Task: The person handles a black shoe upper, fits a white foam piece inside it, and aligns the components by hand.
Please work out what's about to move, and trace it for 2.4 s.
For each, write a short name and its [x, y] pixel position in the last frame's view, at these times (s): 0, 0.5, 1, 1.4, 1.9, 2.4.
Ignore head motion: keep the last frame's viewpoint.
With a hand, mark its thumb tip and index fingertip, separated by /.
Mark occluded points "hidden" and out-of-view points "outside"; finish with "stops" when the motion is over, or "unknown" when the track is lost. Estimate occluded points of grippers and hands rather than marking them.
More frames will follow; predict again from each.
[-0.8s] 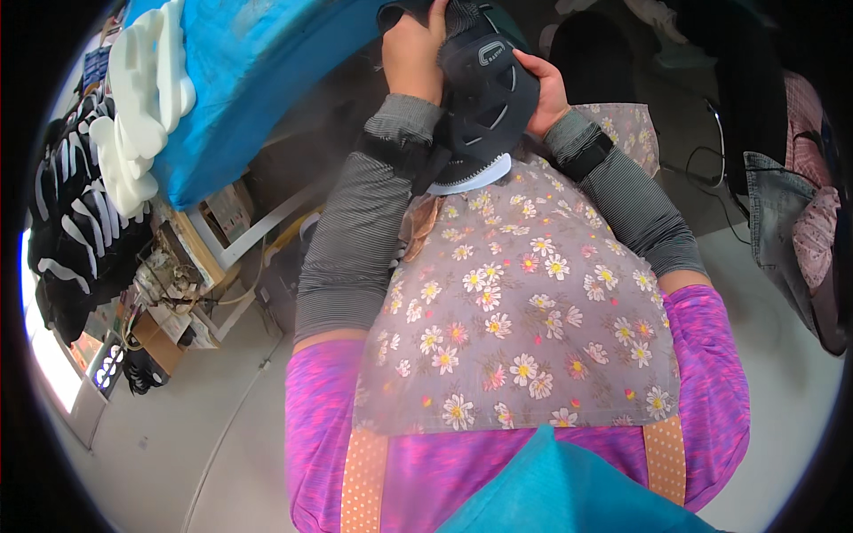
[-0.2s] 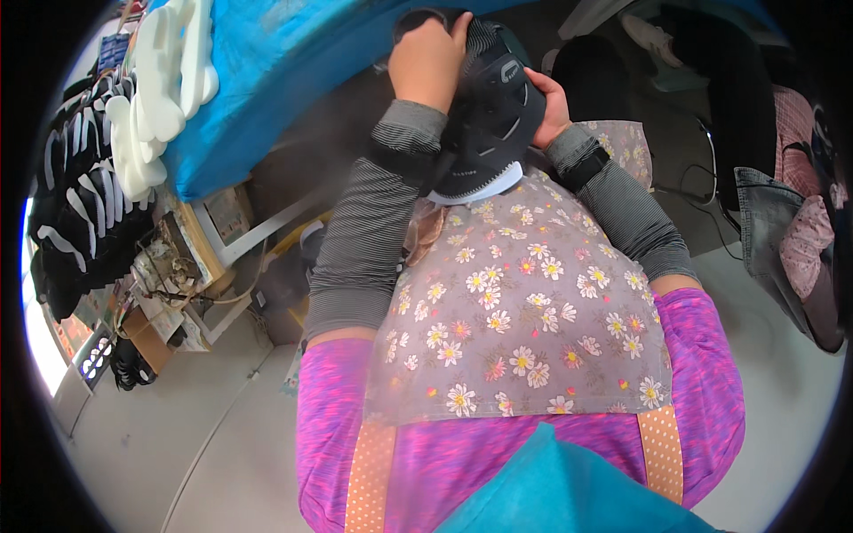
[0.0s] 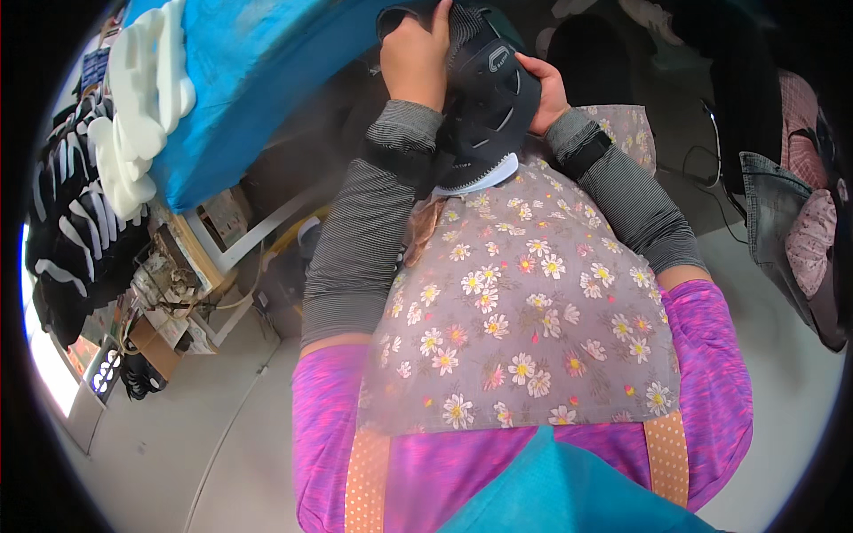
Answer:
left hand: [455, 26]/[421, 34] outside/[417, 21] outside/[417, 10] outside/[413, 26] [438, 2]/[421, 28] [448, 6]/[418, 29]

